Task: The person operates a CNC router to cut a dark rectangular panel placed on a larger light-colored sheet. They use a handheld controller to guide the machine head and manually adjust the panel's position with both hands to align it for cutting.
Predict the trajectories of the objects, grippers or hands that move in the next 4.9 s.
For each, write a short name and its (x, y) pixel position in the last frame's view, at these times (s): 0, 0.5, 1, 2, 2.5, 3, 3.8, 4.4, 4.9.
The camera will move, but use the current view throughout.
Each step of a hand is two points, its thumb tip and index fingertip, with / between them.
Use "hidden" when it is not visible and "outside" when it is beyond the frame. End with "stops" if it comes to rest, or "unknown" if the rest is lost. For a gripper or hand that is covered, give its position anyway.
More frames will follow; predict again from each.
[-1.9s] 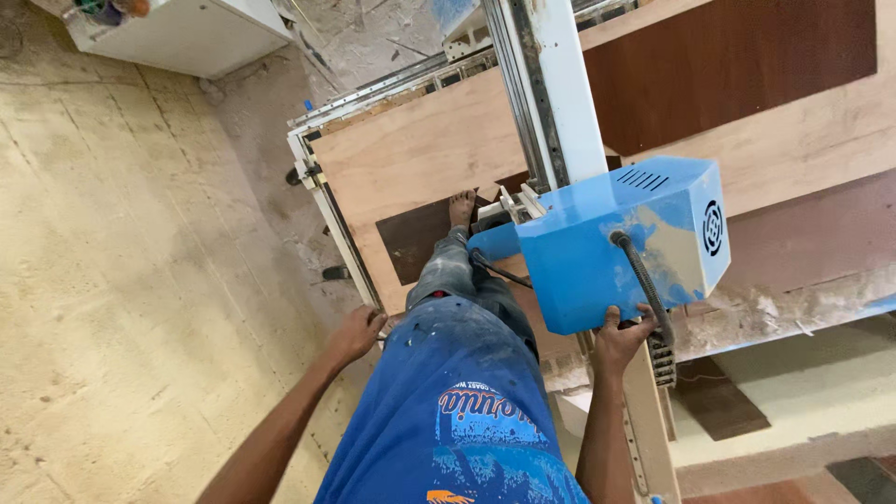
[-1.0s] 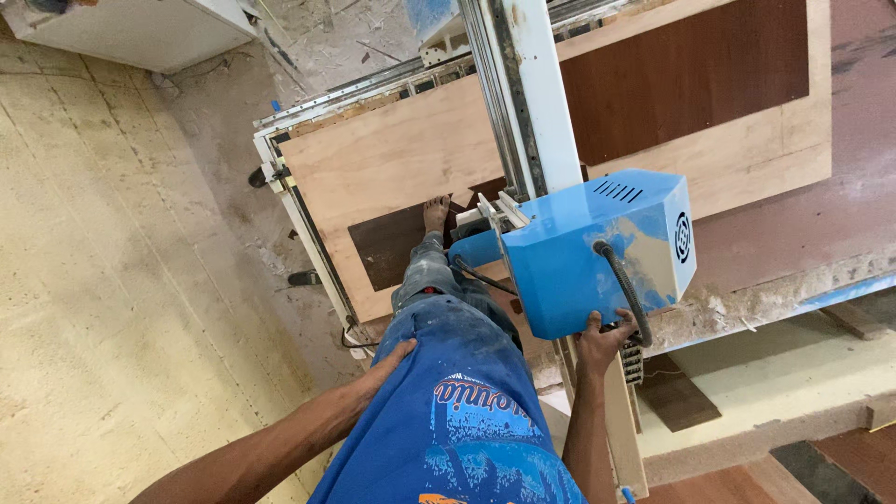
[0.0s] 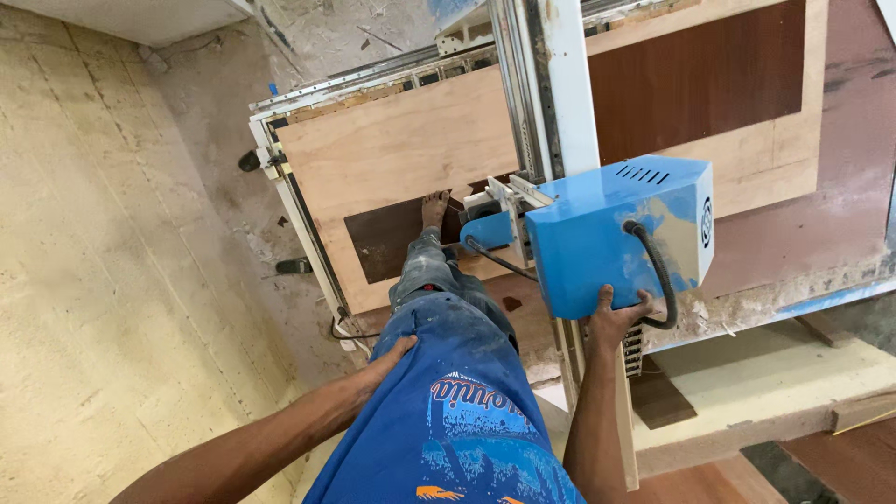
left hand: (415, 338)/(430, 369) (418, 342)/(434, 373) (401, 333)/(422, 362) (386, 309)/(406, 338) (394, 310)/(417, 338) (395, 315)/(415, 341) stops
right hand: (607, 282)/(642, 287) (626, 279)/(657, 280) (613, 258)/(644, 261) (601, 238)/(633, 240) (598, 238)/(629, 239) (583, 231)/(617, 231) (558, 215)/(593, 214) (550, 211)/(585, 208) (547, 211)/(582, 207)

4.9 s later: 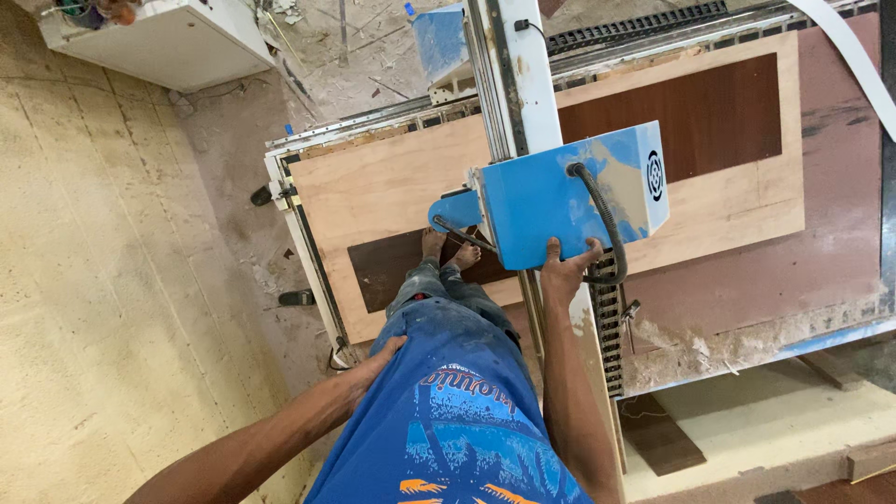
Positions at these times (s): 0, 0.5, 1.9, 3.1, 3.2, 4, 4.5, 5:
left hand: (406, 336)/(426, 365) (406, 334)/(426, 366) (465, 319)/(476, 347) (511, 286)/(525, 316) (508, 286)/(521, 314) (505, 276)/(515, 306) (501, 266)/(510, 300) (513, 257)/(517, 290)
right hand: (555, 239)/(590, 236) (601, 231)/(638, 232) (701, 202)/(730, 199) (712, 217)/(740, 216) (711, 214)/(738, 213) (700, 215)/(731, 213) (690, 231)/(719, 230) (678, 267)/(711, 265)

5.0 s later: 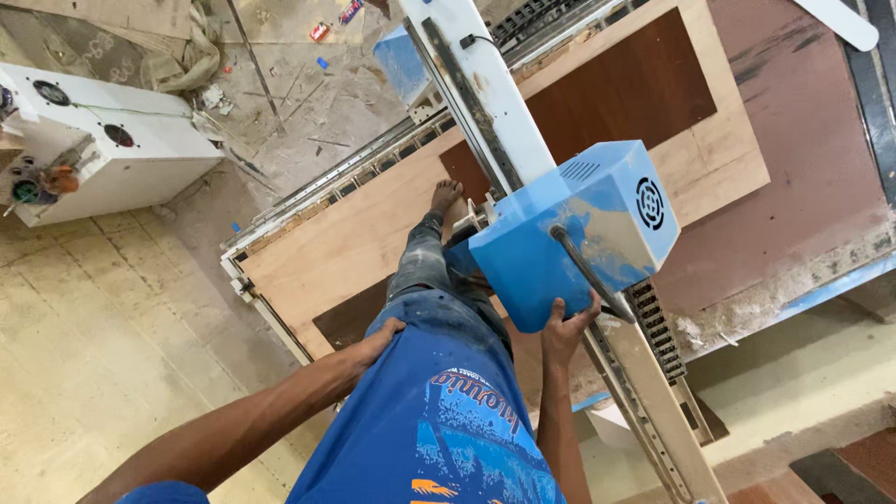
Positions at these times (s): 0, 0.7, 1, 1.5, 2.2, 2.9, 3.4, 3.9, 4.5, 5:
left hand: (403, 326)/(416, 353) (408, 319)/(417, 349) (416, 319)/(423, 351) (413, 316)/(415, 346) (420, 311)/(433, 338) (404, 317)/(416, 339) (397, 321)/(408, 343) (410, 319)/(419, 341) (428, 329)/(437, 354) (401, 340)/(413, 361)
right hand: (559, 297)/(593, 287) (556, 321)/(589, 315) (554, 324)/(586, 320) (553, 322)/(589, 317) (560, 303)/(594, 295) (567, 282)/(597, 271) (575, 287)/(604, 275) (585, 304)/(616, 296) (595, 322)/(626, 315) (591, 306)/(621, 298)

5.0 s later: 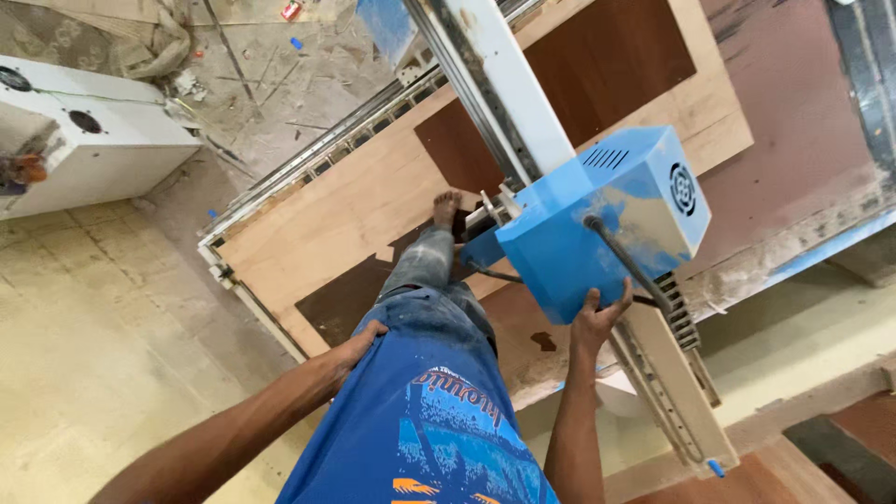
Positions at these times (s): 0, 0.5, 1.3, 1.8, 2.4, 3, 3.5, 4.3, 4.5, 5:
left hand: (388, 330)/(402, 352) (393, 324)/(408, 348) (409, 330)/(424, 353) (412, 323)/(429, 341) (399, 336)/(415, 352) (404, 346)/(423, 359) (408, 353)/(425, 364) (424, 351)/(444, 369) (417, 349)/(442, 367) (413, 345)/(437, 362)
right hand: (595, 287)/(627, 277) (599, 273)/(633, 264) (602, 272)/(639, 263) (600, 256)/(636, 246) (576, 249)/(610, 235) (569, 240)/(604, 224) (581, 231)/(621, 213) (593, 212)/(628, 193) (589, 210)/(625, 191) (578, 204)/(614, 185)

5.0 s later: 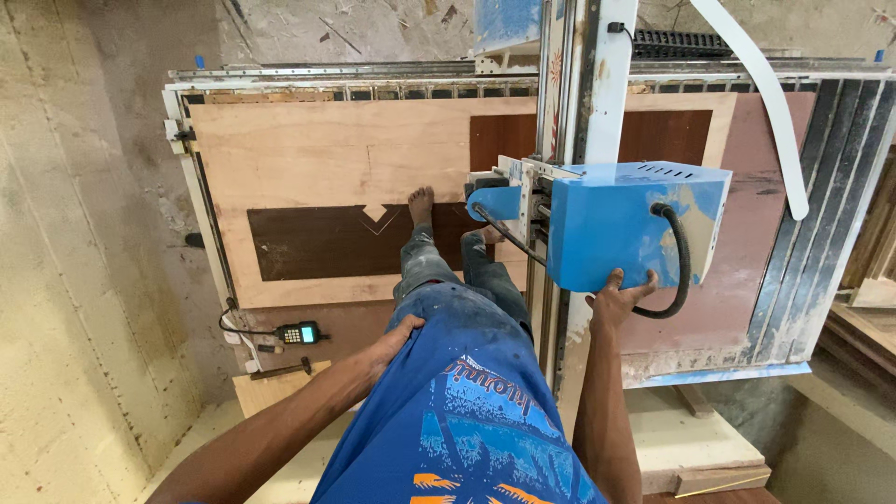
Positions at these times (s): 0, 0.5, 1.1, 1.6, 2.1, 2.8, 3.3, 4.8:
grey-backed laminate offcuts: hidden hidden (479, 208) (479, 208) (467, 220) (465, 220) (494, 218) hidden
reddish-brown laminate strip: hidden hidden hidden (491, 197) (478, 197) (509, 211) (533, 222) hidden
left hand: (424, 320)/(438, 344) (420, 319)/(434, 342) (403, 306)/(410, 283) (404, 343)/(406, 337) (458, 236)/(462, 226) (451, 246)/(455, 239) (476, 238)/(474, 226) (521, 210)/(541, 189)
right hand: (618, 268)/(650, 268) (619, 267)/(652, 267) (492, 358)/(496, 342) (462, 373)/(464, 363) (466, 217)/(479, 202) (467, 230)/(473, 220) (516, 238)/(518, 236) (512, 236)/(536, 226)

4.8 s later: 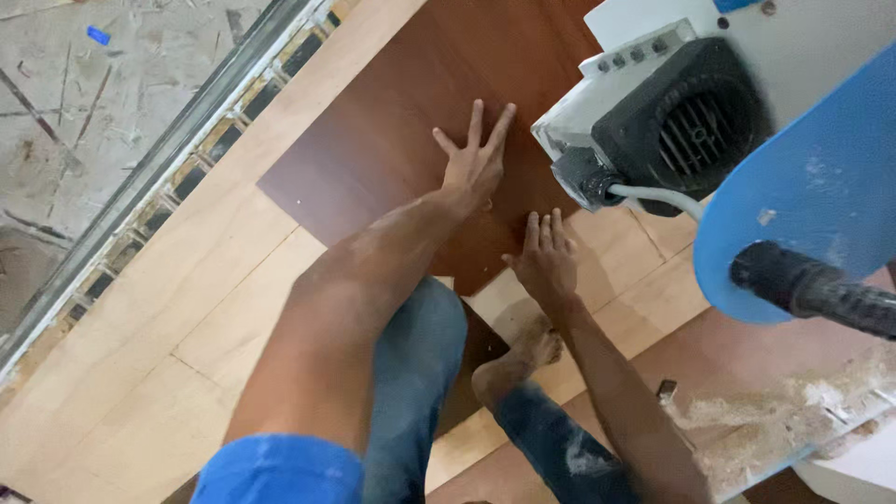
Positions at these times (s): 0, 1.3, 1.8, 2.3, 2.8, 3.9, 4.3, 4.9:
left hand: (484, 208)/(490, 147) (499, 163)/(540, 127) (495, 163)/(542, 128) (503, 160)/(540, 119) (492, 168)/(526, 133) (474, 175)/(490, 168) (482, 169)/(501, 156) (493, 181)/(542, 153)
right hand: (503, 256)/(532, 211) (476, 256)/(510, 222) (486, 234)/(513, 216) (481, 239)/(508, 218) (473, 254)/(504, 233) (489, 233)/(526, 197) (496, 226)/(543, 195) (492, 218)/(536, 189)

